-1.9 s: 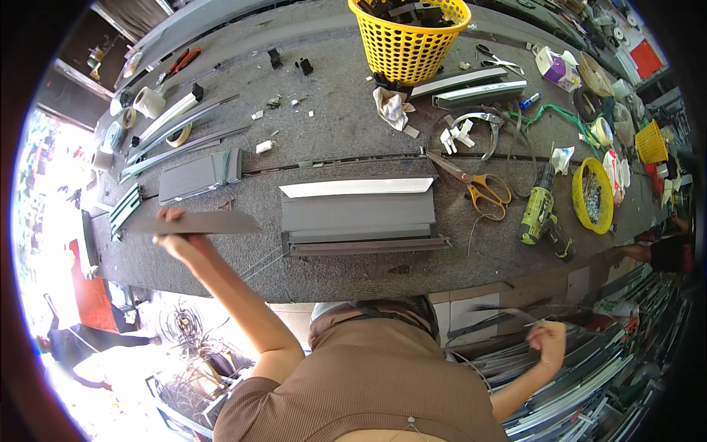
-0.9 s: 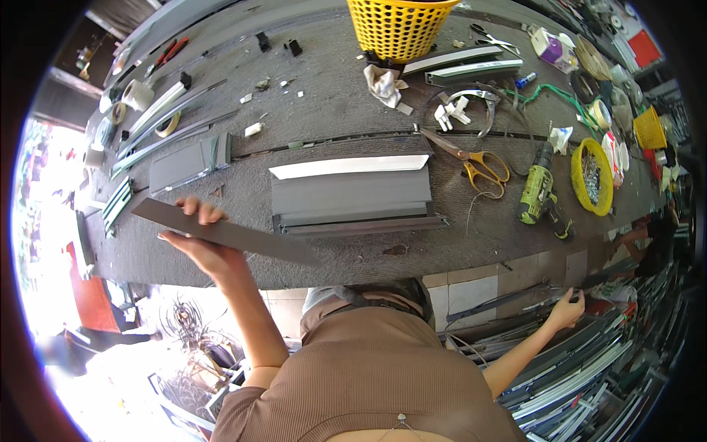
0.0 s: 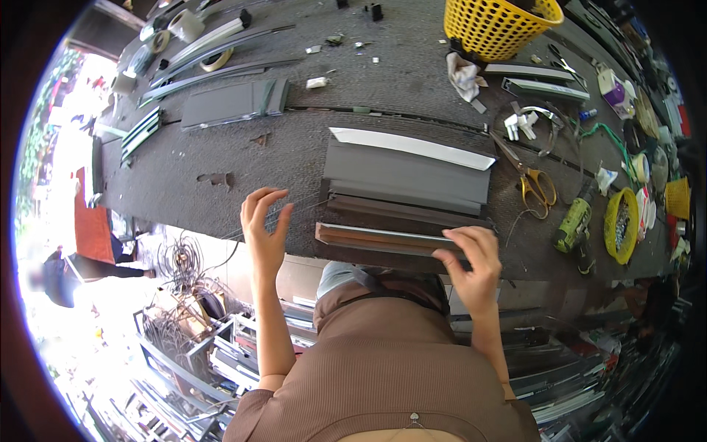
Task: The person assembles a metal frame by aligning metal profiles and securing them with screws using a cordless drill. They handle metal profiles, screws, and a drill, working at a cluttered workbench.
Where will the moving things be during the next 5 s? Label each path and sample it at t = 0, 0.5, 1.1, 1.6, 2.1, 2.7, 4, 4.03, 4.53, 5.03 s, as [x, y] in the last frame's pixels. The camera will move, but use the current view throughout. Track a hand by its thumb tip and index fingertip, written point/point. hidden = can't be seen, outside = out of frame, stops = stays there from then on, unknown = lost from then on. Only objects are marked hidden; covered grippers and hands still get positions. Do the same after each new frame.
dark grey mitred metal profile: [394, 245] [391, 246] [391, 245] [394, 246] [389, 246] [427, 222] stops
green cordless drill: [576, 222] [576, 222] [576, 222] [576, 222] [576, 222] [576, 222] [590, 308] [594, 308] [615, 311] [614, 304]
thin grey cord: [300, 235] [293, 231] [295, 239] [302, 238] [317, 236] [525, 229] hidden hidden hidden hidden
left hand: [290, 206]/[282, 194] [295, 229]/[292, 222] [290, 241]/[286, 229] [293, 242]/[287, 230] [327, 249]/[322, 221] [351, 236]/[331, 201] [603, 212]/[612, 207] [608, 213]/[616, 209] [607, 217]/[605, 214] [624, 213]/[623, 220]
right hand: [436, 252]/[448, 235] [445, 238]/[450, 231] [436, 256]/[441, 250] [439, 255]/[444, 250] [426, 260]/[429, 234] [532, 239]/[541, 233] [585, 323]/[575, 279] [590, 326]/[580, 282] [614, 331]/[596, 298] [617, 327]/[585, 303]

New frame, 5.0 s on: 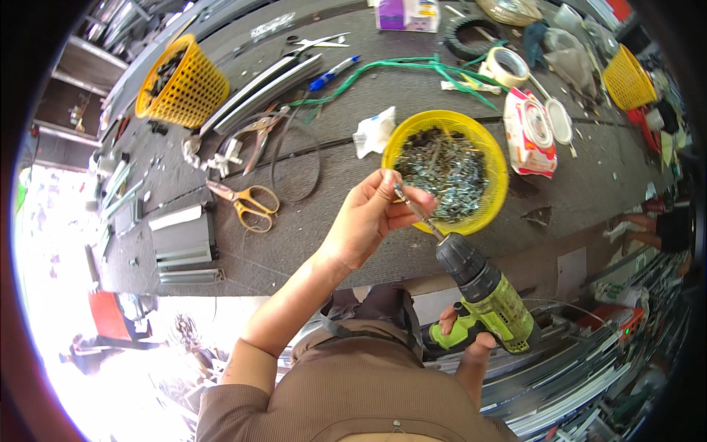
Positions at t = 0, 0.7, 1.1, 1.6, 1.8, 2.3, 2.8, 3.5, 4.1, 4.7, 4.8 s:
dark grey mitred metal profile: [190, 276] [190, 276] [190, 276] [190, 276] [190, 276] [190, 276] [195, 280] [195, 283] [193, 288] [208, 289] [209, 290]
green cordless drill: [497, 306] [301, 353] [208, 352] [200, 317] [207, 308] [196, 326] [195, 344] [190, 337] [235, 365] [228, 367] [226, 361]
small silver screw: [395, 186] [236, 261] [222, 287] [224, 289] [227, 290] [217, 290] [213, 282] [211, 283] [256, 296] [265, 298] [263, 297]
left hand: [385, 172]/[401, 182] [224, 262]/[241, 259] [204, 301]/[228, 289] [198, 293]/[233, 292] [196, 293]/[232, 293] [204, 312]/[204, 297] [218, 293]/[215, 280] [219, 292]/[216, 281] [214, 297]/[216, 285] [224, 298]/[225, 286] [225, 298]/[225, 286]
right hand: [497, 349]/[442, 312] [286, 373]/[320, 343] [212, 376]/[231, 335] [198, 355]/[224, 309] [204, 352]/[228, 303] [201, 353]/[214, 304] [210, 357]/[217, 329] [204, 353]/[210, 313] [234, 394]/[256, 356] [238, 383]/[257, 362] [238, 380]/[255, 360]

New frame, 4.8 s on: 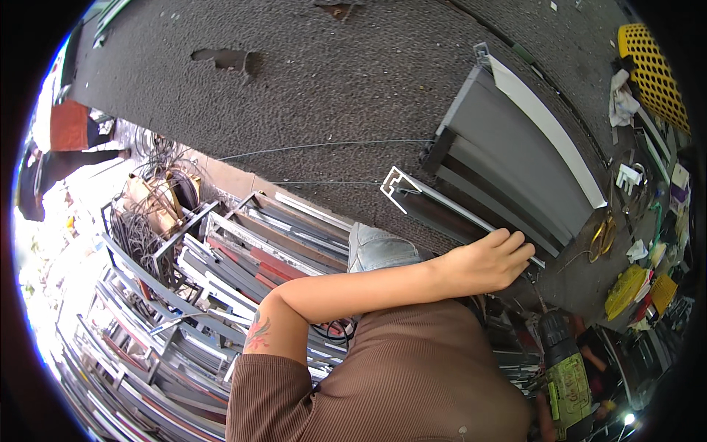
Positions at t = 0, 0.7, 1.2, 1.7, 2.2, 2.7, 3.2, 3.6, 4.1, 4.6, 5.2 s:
dark grey mitred metal profile: [462, 221] [472, 214] [510, 213] [482, 212] [465, 223] [463, 221] [525, 218] [597, 305] [597, 305] [573, 317] [537, 252]
green cordless drill: [568, 381] [560, 372] [557, 369] [547, 376] [554, 380] [551, 370] [558, 375] [561, 354] [588, 349] [600, 348] [554, 345]
small silver screw: [530, 276] [525, 258] [538, 249] [516, 256] [513, 264] hidden hidden hidden hidden hidden [512, 241]
left hand: [508, 266]/[521, 253] [497, 246]/[515, 238] [493, 234]/[514, 226] [492, 240]/[509, 230] [497, 242]/[502, 234] [501, 242]/[504, 235] [496, 226]/[515, 218] [547, 233]/[575, 206] [504, 250]/[526, 239] [490, 247]/[510, 233] [499, 244]/[520, 234]
right hand: [528, 385]/[555, 367] [535, 382]/[551, 374] [529, 382]/[541, 364] [525, 399]/[538, 383] [534, 400]/[550, 385] [531, 394]/[542, 379] [531, 387]/[548, 349] [531, 350]/[542, 337] [564, 345]/[573, 321] [577, 352]/[569, 329] [521, 349]/[531, 333]

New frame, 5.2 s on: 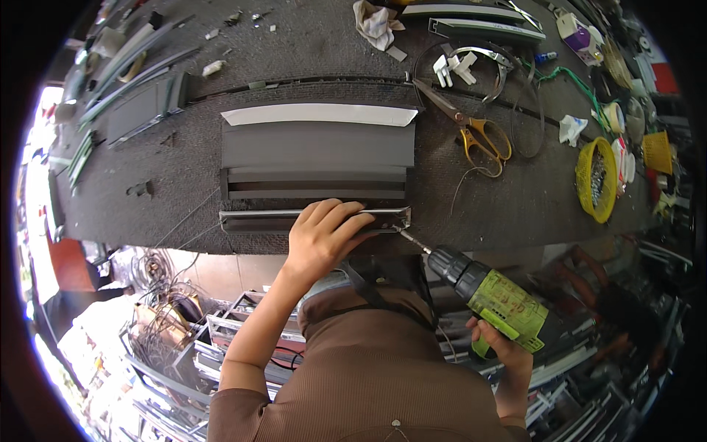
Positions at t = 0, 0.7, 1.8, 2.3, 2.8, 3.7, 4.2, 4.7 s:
dark grey mitred metal profile: [316, 221] [306, 223] [308, 224] [305, 221] [317, 223] [335, 218] [365, 202] [337, 219]
green cordless drill: [500, 303] [482, 327] [471, 322] [489, 294] [572, 188] [551, 159] stops
thin grey cord: [199, 235] [199, 235] [199, 235] [199, 235] [199, 235] [355, 204] [478, 173] [370, 219]
left hand: [365, 237]/[367, 217] [369, 241]/[376, 220] [375, 236]/[379, 219] [373, 230]/[374, 217] [367, 232]/[366, 215] [354, 224]/[356, 212] [353, 215]/[351, 204] [358, 227]/[359, 217]
right hand: [479, 325]/[483, 303] [476, 343]/[489, 315] [470, 345]/[493, 311] [495, 326]/[498, 284] [556, 213]/[574, 184] [385, 222]/[389, 219] [525, 152]/[530, 150] [403, 230]/[404, 219]

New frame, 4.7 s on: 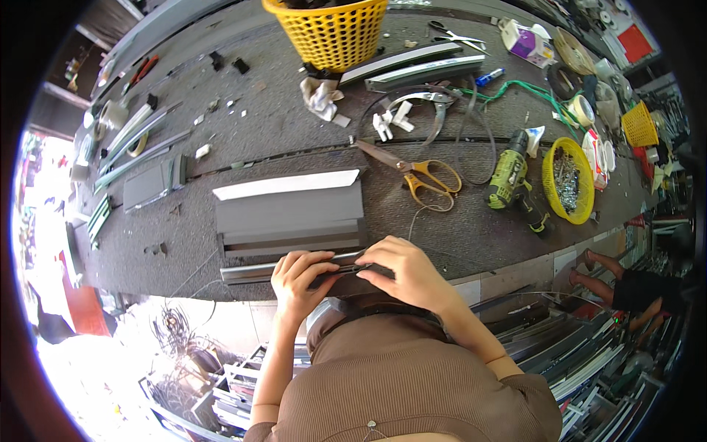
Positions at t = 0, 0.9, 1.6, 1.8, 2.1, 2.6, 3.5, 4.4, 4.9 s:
dark grey mitred metal profile: [294, 272] [296, 272] [292, 275] [294, 275] [292, 276] [169, 366] [222, 318] [295, 287] [292, 288]
thin grey cord: [349, 269] [343, 265] [341, 264] [355, 272] [355, 263] [349, 255] [350, 262] [347, 269] [301, 273]
left hand: [333, 277]/[331, 268] [322, 275]/[313, 269] [321, 275]/[314, 267] [351, 304]/[340, 293] [351, 292]/[347, 282] [172, 417]/[169, 379] [190, 330]/[194, 303] [266, 282]/[277, 285] [234, 294]/[232, 306]
right hand: [365, 275]/[365, 266] [353, 272]/[355, 265] [347, 274]/[350, 266] [355, 264]/[358, 260] [367, 249]/[371, 241] [355, 248]/[363, 239] [357, 265]/[363, 255] [355, 273]/[360, 266] [352, 287]/[356, 281]

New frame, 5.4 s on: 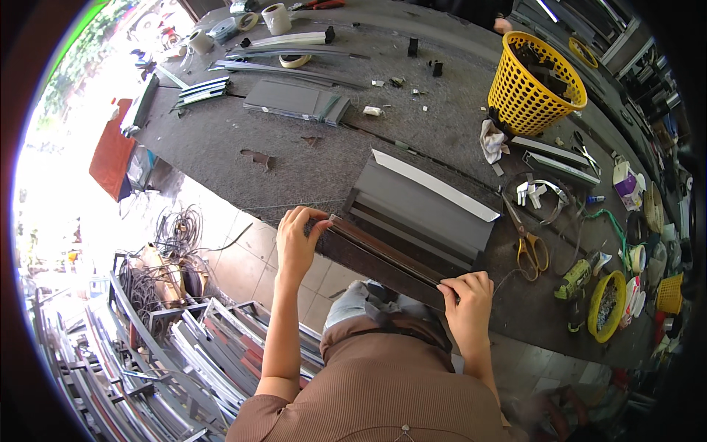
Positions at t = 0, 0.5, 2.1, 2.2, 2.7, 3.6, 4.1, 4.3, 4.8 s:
dark grey mitred metal profile: [391, 261] [389, 264] [386, 262] [387, 262] [400, 251] [393, 251] [396, 244] stops
thin grey cord: [387, 256] [387, 257] [391, 264] [406, 266] [495, 290] [511, 286] hidden hidden hidden
left hand: [328, 221]/[322, 216] [321, 222]/[327, 221] [329, 241]/[324, 226] [323, 239]/[315, 223] [423, 269]/[431, 259] [409, 274]/[419, 261] [412, 264]/[418, 252] stops
right hand: [439, 288]/[444, 285] [444, 290]/[450, 286] [463, 292]/[465, 287] [474, 287]/[476, 282] [532, 300]/[536, 293] [561, 287]/[565, 282] [602, 276]/[605, 275] [618, 285]/[618, 286] [598, 284]/[600, 281]

